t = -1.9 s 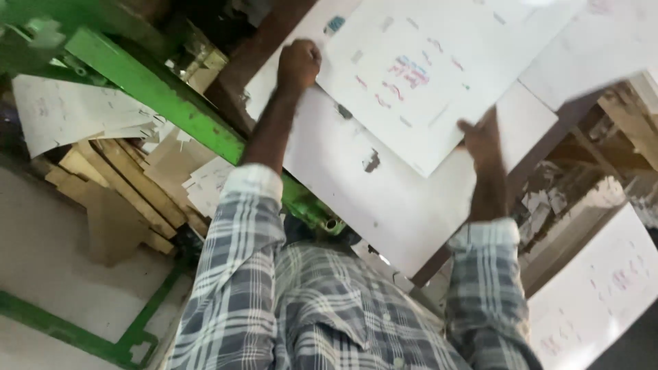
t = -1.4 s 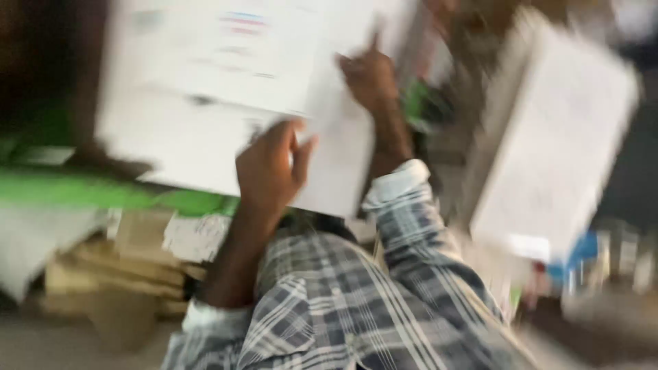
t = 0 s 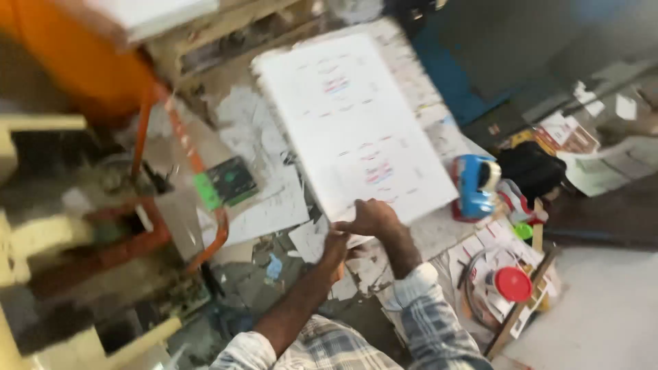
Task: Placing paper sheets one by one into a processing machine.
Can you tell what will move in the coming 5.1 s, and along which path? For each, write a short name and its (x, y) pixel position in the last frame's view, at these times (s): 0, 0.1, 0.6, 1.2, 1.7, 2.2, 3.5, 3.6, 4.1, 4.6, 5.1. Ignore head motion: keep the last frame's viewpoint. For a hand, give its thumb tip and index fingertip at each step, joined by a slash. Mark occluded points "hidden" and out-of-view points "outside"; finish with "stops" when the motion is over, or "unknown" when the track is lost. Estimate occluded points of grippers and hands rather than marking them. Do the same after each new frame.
white printed paper sheet: (357, 125) (358, 125) (288, 177) outside outside outside hidden hidden hidden hidden hidden
white printed paper sheet: hidden hidden (375, 126) (375, 126) (375, 126) (375, 126) (362, 163) (355, 159) (168, 157) outside outside
left hand: (356, 224)/(352, 217) (350, 227)/(347, 221) (205, 278)/(200, 252) outside outside (163, 350)/(154, 340) (343, 235)/(340, 225) (329, 234)/(327, 219) outside outside outside
right hand: (355, 209)/(372, 191) (363, 212)/(382, 190) (368, 243)/(361, 230) (111, 217)/(99, 197) (84, 255)/(69, 227) (86, 251)/(93, 199) (362, 214)/(371, 198) (418, 207)/(424, 191) (278, 240)/(279, 208) (58, 229)/(50, 205) (85, 238)/(68, 212)

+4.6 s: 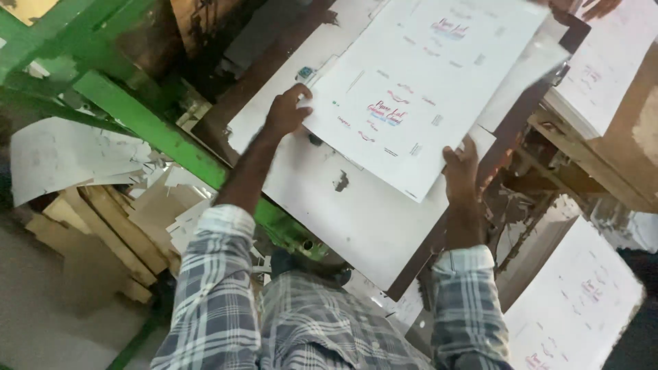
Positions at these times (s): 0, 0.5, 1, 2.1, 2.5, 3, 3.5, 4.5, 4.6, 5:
white printed paper sheet: (422, 72) (403, 76) (396, 88) hidden hidden hidden hidden hidden hidden hidden
white printed paper sheet: (568, 313) (568, 313) (568, 313) (561, 336) (576, 342) (584, 341) (551, 168) (398, 101) (398, 101) hidden
left hand: (313, 113)/(311, 92) (292, 109)/(296, 105) (409, 228)/(404, 219) (424, 308)/(424, 293) (488, 356)/(477, 340) (489, 315)/(492, 295) (395, 152)/(409, 111) (361, 151)/(359, 133) (431, 240)/(434, 223) (432, 327)/(436, 311)
right hand: (448, 152)/(458, 134) (419, 153)/(434, 132) (421, 149)/(450, 143) (475, 327)/(497, 343) (497, 339)/(502, 336) outside (537, 254)/(545, 230) (421, 146)/(441, 136) (429, 157)/(461, 144) (485, 328)/(518, 340)

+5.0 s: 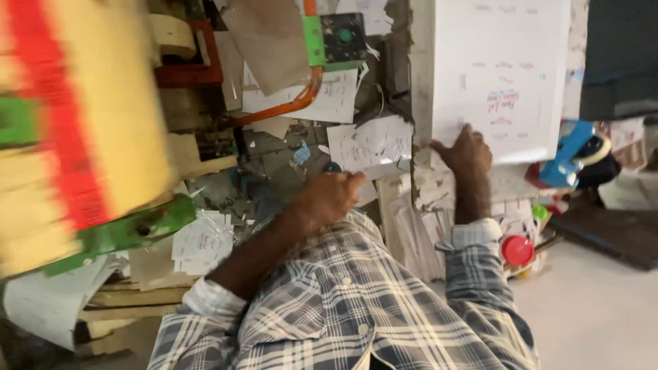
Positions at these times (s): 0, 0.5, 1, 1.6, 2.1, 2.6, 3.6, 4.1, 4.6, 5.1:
white printed paper sheet: (502, 67) (501, 78) (513, 85) (424, 69) outside outside hidden hidden hidden hidden
white printed paper sheet: hidden hidden hidden (503, 52) (503, 52) (503, 52) (503, 52) (495, 82) (490, 93) (481, 81)
left hand: (361, 196)/(359, 177) (366, 184)/(362, 166) (448, 150)/(441, 143) (323, 153)/(314, 120) (58, 93)/outside (45, 102)/(37, 100) (332, 193)/(331, 171) (342, 186)/(342, 167) (409, 173)/(406, 159) (423, 134)/(417, 129)
right hand: (433, 136)/(469, 118) (430, 142)/(459, 135) (449, 138)/(463, 129) (447, 164)/(446, 149) (267, 18)/outside (189, 42)/(190, 1) (429, 111)/(458, 100) (428, 143)/(449, 134) (434, 138)/(444, 130) (549, 144)/(552, 138)

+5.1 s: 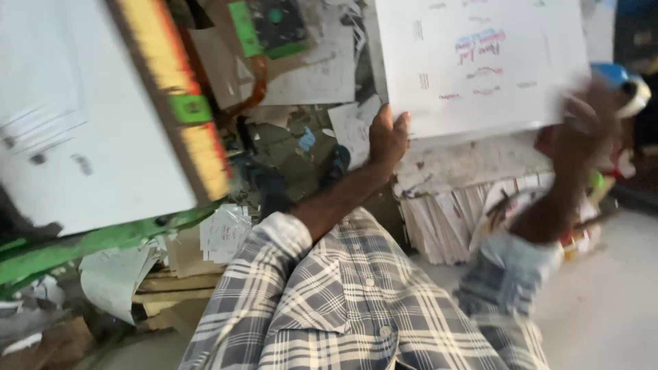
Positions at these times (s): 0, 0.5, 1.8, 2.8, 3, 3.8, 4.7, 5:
white printed paper sheet: (481, 36) outside hidden hidden hidden hidden hidden hidden
white printed paper sheet: hidden (438, 8) (438, 8) (467, 53) (461, 46) (40, 16) outside outside
left hand: (405, 113)/(401, 108) (135, 135)/(114, 99) (107, 271)/(99, 247) (322, 186)/(324, 166) (403, 156)/(400, 132) (36, 134)/(34, 137) (37, 146)/(34, 158) outside
right hand: (558, 110)/(561, 102) (357, 120)/(362, 95) unknown

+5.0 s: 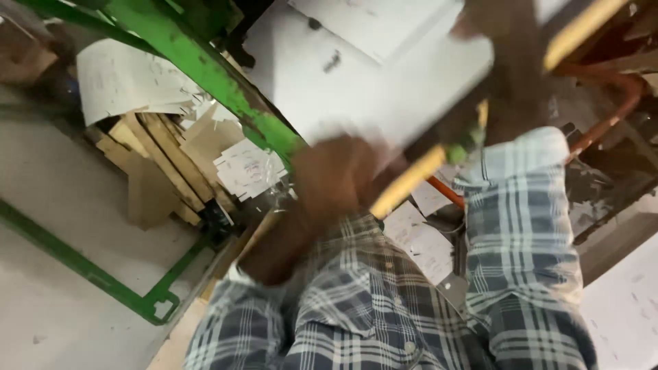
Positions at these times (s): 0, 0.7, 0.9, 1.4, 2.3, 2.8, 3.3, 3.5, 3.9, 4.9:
white printed paper sheet: (627, 313) (627, 313) (614, 342) (611, 353) (545, 69) outside (374, 25) hidden hidden hidden
white printed paper sheet: hidden hidden hidden hidden (630, 312) (630, 312) (630, 312) (630, 312) (630, 312) (640, 367)
left hand: (389, 146)/(369, 118) (430, 277)/(432, 262) (438, 282)/(440, 268) (516, 344)/(506, 332) (395, 45)/(392, 20) (337, 21)/(338, 19) (481, 293)/(487, 272) (452, 286)/(456, 273) (440, 263)/(440, 249) (479, 299)/(479, 288)
right hand: (469, 90)/(490, 63) (494, 311)/(525, 332) (503, 315)/(520, 333) (514, 323)/(521, 330) (545, 150)/(562, 132) (483, 93)/(508, 73) (544, 124)/(595, 114) (557, 283)/(586, 293) (497, 307)/(519, 324) (499, 304)/(520, 324)

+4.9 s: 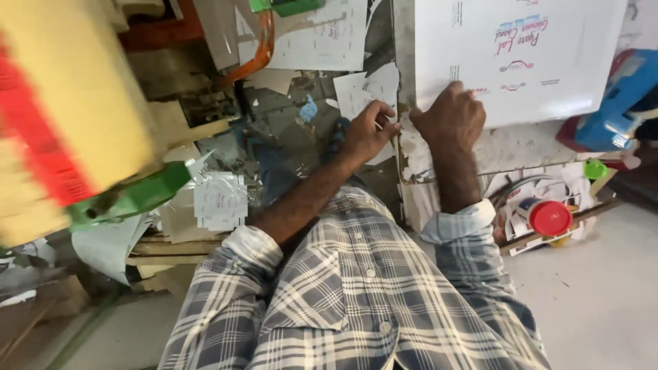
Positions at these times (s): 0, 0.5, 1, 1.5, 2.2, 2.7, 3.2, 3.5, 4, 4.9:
white printed paper sheet: (519, 31) (519, 17) outside outside hidden hidden hidden hidden hidden hidden
white printed paper sheet: hidden hidden outside outside outside outside (438, 9) outside outside outside
left hand: (398, 126)/(390, 116) (433, 106)/(431, 91) (31, 73)/(22, 45) (28, 100)/(27, 101) (203, 186)/(201, 167) (274, 162)/(272, 144) (418, 128)/(414, 120) (375, 89)/(378, 75) (13, 103)/outside outside
right hand: (413, 111)/(452, 101) (532, 111)/(563, 92) (254, 24)/outside outside outside (405, 110)/(452, 92) (408, 107)/(440, 87) (595, 125)/(587, 120) (181, 43)/outside outside

